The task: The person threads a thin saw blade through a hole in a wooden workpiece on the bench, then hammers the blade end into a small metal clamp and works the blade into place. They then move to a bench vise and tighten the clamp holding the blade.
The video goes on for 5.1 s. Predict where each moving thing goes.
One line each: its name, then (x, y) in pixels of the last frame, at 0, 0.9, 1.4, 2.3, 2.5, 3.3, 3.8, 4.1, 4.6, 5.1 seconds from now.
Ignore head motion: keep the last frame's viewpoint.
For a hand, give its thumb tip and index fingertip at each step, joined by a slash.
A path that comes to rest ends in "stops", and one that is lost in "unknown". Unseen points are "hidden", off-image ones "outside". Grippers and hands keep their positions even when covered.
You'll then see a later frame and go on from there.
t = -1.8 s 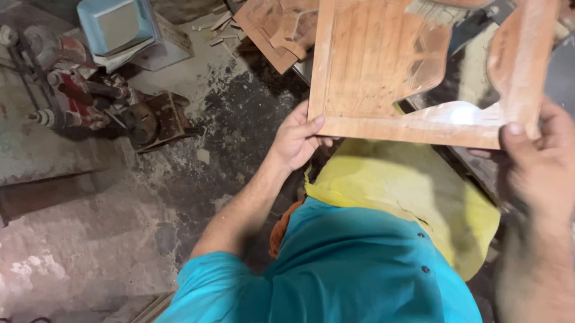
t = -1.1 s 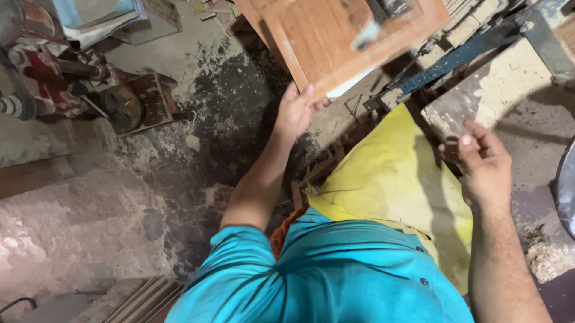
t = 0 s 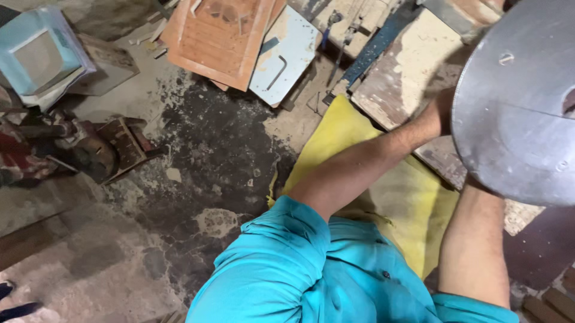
black hex key: (279, 72) (279, 72) (279, 72) (292, 69) (341, 105) (398, 164) (426, 153) (409, 127) (427, 154) (449, 185)
small metal blade clamp: hidden hidden (411, 159) (287, 83) (328, 122) (376, 154) (394, 135) (381, 153) (363, 180) (354, 196)
short thin saw blade: hidden hidden (420, 129) hidden hidden (383, 116) hidden hidden hidden (397, 176)
left hand: (496, 104)/(501, 84) (417, 99)/(416, 99) (401, 175)/(411, 152) (293, 80)/(287, 77) (340, 122)/(337, 118) (368, 145)/(384, 151) (386, 133)/(404, 149) (370, 120)/(409, 120) (354, 161)/(348, 192) (354, 189)/(343, 205)
right hand: (499, 99)/(492, 95) (457, 131)/(468, 127) (400, 179)/(403, 181) (370, 161)/(372, 153) (357, 132)/(350, 132) (409, 169)/(392, 177) (406, 143)/(412, 162) (394, 121)/(412, 135) (366, 200)/(396, 208) (413, 162)/(410, 165)

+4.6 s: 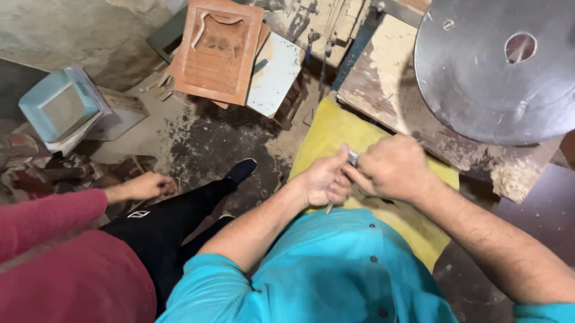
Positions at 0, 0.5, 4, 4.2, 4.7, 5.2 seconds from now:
black hex key: (397, 116) (416, 136) hidden (450, 144) (444, 159) (504, 171)
small metal blade clamp: (352, 160) (344, 170) hidden outside (334, 31) (367, 128)
long thin saw blade: hidden hidden hidden hidden (420, 71) (452, 143)
thin saw blade: hidden hidden hidden hidden (411, 78) (438, 144)
left hand: (342, 144)/(340, 172) (342, 164)/(335, 182) (203, 52)/(204, 45) outside (370, 35)/(375, 37) (400, 139)/(397, 141)
right hand: (352, 166)/(378, 168) (385, 123)/(384, 128) (460, 139)/(463, 143) (453, 134)/(458, 139) (418, 144)/(425, 130) (483, 145)/(470, 143)

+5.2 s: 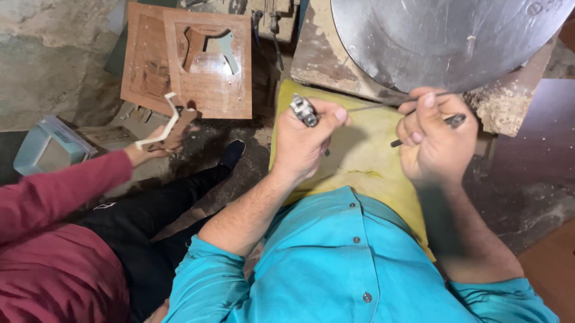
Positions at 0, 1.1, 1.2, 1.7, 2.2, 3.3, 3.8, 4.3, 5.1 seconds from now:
black hex key: (451, 122) (431, 138) (432, 138) (427, 138) (417, 134) (410, 104) (379, 115) (374, 123) (490, 64)
small metal blade clamp: (304, 110) (341, 135) (341, 135) (339, 137) (334, 136) (298, 152) (289, 153) (218, 98) (325, 111)
long thin saw blade: (395, 102) (396, 80) (395, 81) (401, 76) (391, 77) (385, 81) (350, 104) (339, 133) (407, 110)
thin saw blade: (382, 107) (410, 91) (409, 89) (412, 82) (400, 85) (323, 118) (306, 112) (214, 73) (222, 81)
left hand: (339, 114)/(339, 116) (369, 151)/(369, 144) (369, 150)/(370, 144) (367, 149)/(367, 143) (362, 148)/(363, 143) (312, 143)/(308, 139) (288, 145)/(288, 143) (219, 95)/(214, 92) (317, 126)/(324, 126)
right hand: (429, 96)/(417, 96) (387, 127)/(392, 118) (387, 127)/(392, 117) (385, 127)/(389, 118) (378, 124)/(387, 114) (373, 91)/(377, 92) (342, 109)/(348, 104) (343, 117)/(349, 116) (472, 49)/(473, 47)

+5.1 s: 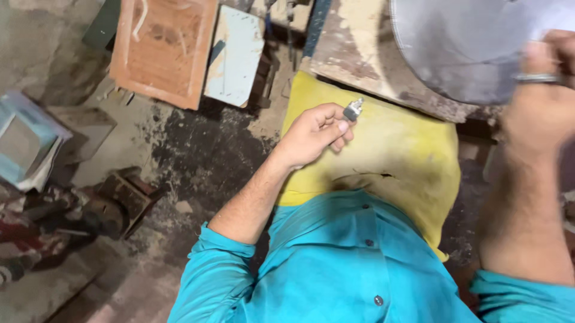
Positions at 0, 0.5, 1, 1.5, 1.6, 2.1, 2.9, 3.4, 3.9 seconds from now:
black hex key: (536, 79) (539, 146) (503, 159) (488, 158) (486, 157) (483, 156) (449, 191) (462, 140) (445, 161)
small metal blade clamp: (353, 110) (420, 129) (424, 145) (423, 149) (422, 149) (420, 151) (426, 153) (403, 129) (411, 133)
long thin saw blade: (451, 118) (547, 99) (524, 110) (493, 117) (490, 117) (485, 118) (484, 93) (423, 82) (440, 74)
left hand: (344, 126)/(349, 126) (404, 150)/(412, 138) (407, 163)/(417, 153) (415, 160)/(416, 159) (415, 160)/(416, 161) (411, 162)/(412, 164) (406, 157)/(415, 164) (389, 135)/(396, 149) (397, 136)/(401, 154)
right hand: (520, 62)/(521, 60) (515, 104)/(516, 107) (484, 125)/(490, 123) (459, 133)/(467, 134) (456, 133)/(462, 137) (450, 134)/(455, 138) (435, 160)/(443, 150) (438, 142)/(444, 145) (440, 164)/(449, 161)

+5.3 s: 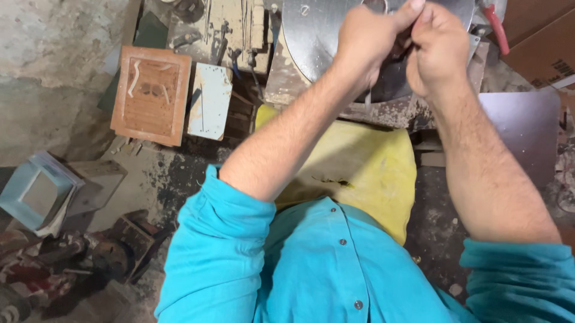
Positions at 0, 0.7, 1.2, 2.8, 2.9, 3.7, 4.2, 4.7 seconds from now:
small metal blade clamp: (377, 5) (399, 1) (392, 4) (203, 114) (203, 107) hidden hidden hidden
left hand: (416, 4)/(407, 27) outside/(403, 22) outside (201, 112)/(199, 104) (196, 105)/(196, 96) (135, 55)/(137, 58) (232, 108)/(234, 108) (256, 103)/(260, 104)
right hand: (420, 7)/(406, 21) outside/(410, 15) (436, 8)/(408, 25) (308, 140)/(309, 139) (300, 144)/(303, 139) (186, 284)/(157, 291) (334, 170)/(339, 157) (256, 182)/(227, 165)

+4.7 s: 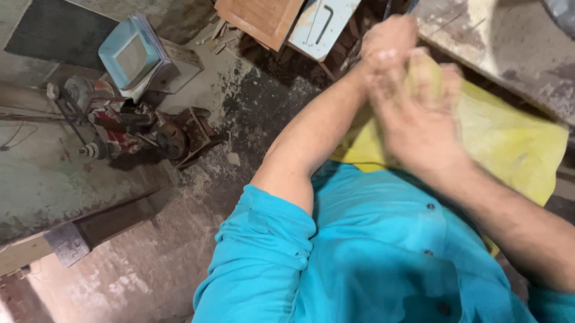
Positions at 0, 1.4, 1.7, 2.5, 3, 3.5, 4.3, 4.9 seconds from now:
small metal blade clamp: hidden (330, 55) (337, 52) (323, 230) (316, 320) (258, 320) outside (28, 284)
yellow cloth: (476, 135) (509, 128) (547, 120) (490, 165) (377, 221) (297, 246) hidden hidden
left hand: (407, 25)/(408, 31) (338, 71)/(337, 64) (351, 65)/(346, 59) unknown
right hand: (381, 124)/(361, 89) outside outside outside (460, 301)/(448, 290) (277, 305)/(270, 288) outside (26, 291)/(32, 285)

